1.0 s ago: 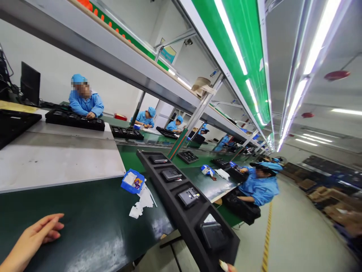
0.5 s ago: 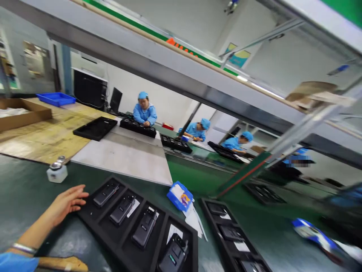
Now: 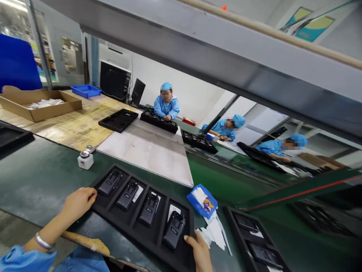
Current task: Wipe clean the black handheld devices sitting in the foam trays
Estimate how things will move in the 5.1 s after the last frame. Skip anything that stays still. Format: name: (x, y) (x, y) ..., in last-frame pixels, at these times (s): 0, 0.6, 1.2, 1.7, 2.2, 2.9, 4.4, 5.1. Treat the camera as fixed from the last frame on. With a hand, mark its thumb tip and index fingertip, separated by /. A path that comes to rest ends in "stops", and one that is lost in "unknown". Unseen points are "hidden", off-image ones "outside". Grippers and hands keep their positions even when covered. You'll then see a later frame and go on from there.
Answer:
black four-slot foam tray: (141, 210) (135, 206) (138, 204) stops
black handheld radio: (174, 229) (174, 229) (172, 220) (176, 216) (161, 205) (160, 205) (164, 222) (160, 209)
black handheld radio: (150, 208) (150, 208) (149, 208) (154, 201) (153, 203) (154, 204) (157, 220) (152, 207)
left hand: (94, 195)/(96, 196) (114, 199)/(114, 196) (149, 217)/(160, 203) (152, 207)/(149, 188) (153, 208)/(149, 192) (153, 202)/(152, 195) (148, 227)/(158, 205) (151, 219)/(153, 195)

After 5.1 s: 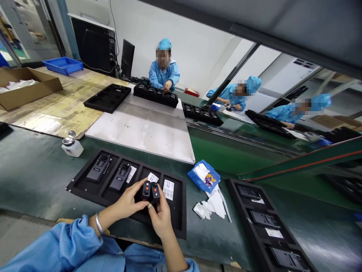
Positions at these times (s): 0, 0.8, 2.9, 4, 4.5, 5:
black handheld radio: (155, 193) (159, 199) (170, 190) hidden hidden hidden
black handheld radio: (147, 190) (146, 195) (151, 181) hidden hidden hidden
left hand: (146, 202)/(148, 179) (144, 179)/(151, 184) (151, 175)/(150, 171) (164, 185)/(158, 165) unknown
right hand: (150, 203)/(158, 186) (165, 199)/(165, 189) (175, 188)/(176, 182) unknown

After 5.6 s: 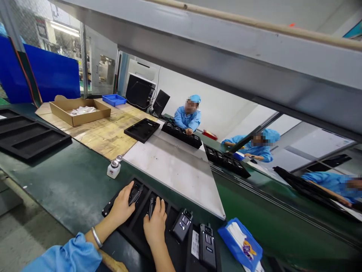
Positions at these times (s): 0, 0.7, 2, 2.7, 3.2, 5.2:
black handheld radio: (152, 207) (163, 216) (167, 211) (167, 241) (169, 237) (177, 249)
black handheld radio: (135, 194) (157, 212) (161, 208) (160, 237) (162, 232) (166, 238)
left hand: (131, 202)/(133, 182) (157, 216)/(156, 202) (157, 218)/(154, 198) (147, 251)/(154, 219) (151, 250)/(157, 218) (156, 211)/(164, 226)
right hand: (150, 216)/(158, 198) (165, 215)/(168, 205) (164, 222)/(169, 208) (161, 256)/(169, 230) (160, 253)/(170, 227) (181, 234)/(166, 235)

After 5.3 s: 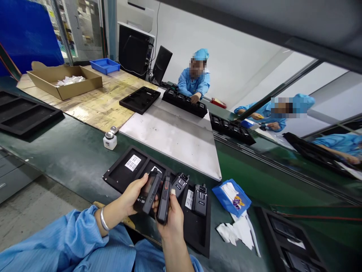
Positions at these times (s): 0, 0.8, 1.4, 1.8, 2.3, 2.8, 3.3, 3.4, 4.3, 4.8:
black handheld radio: (164, 199) (161, 179) (161, 171) (156, 170) (157, 166) (155, 177) stops
black handheld radio: (149, 193) (140, 169) (139, 155) (140, 155) (143, 158) (139, 167) stops
white cleaning wipe: (232, 231) (232, 231) (232, 231) (232, 231) (232, 231) (232, 231) (238, 230) (236, 229) (184, 218) (174, 224)
left hand: (149, 173)/(156, 182) (142, 160)/(143, 163) (142, 158)/(141, 146) (143, 155)/(139, 143) (142, 159)/(142, 145) (152, 196)/(153, 191) (145, 216)/(148, 213) (143, 217)/(147, 214) (184, 222)/(191, 222) (186, 222)/(183, 217)
right hand: (170, 188)/(160, 189) (163, 172)/(161, 174) (157, 169)/(164, 157) (149, 167)/(159, 155) (149, 169)/(161, 158) (218, 226)/(213, 217) (248, 241)/(245, 236) (247, 237)/(244, 235) (193, 222)/(187, 219) (180, 224)/(178, 212)

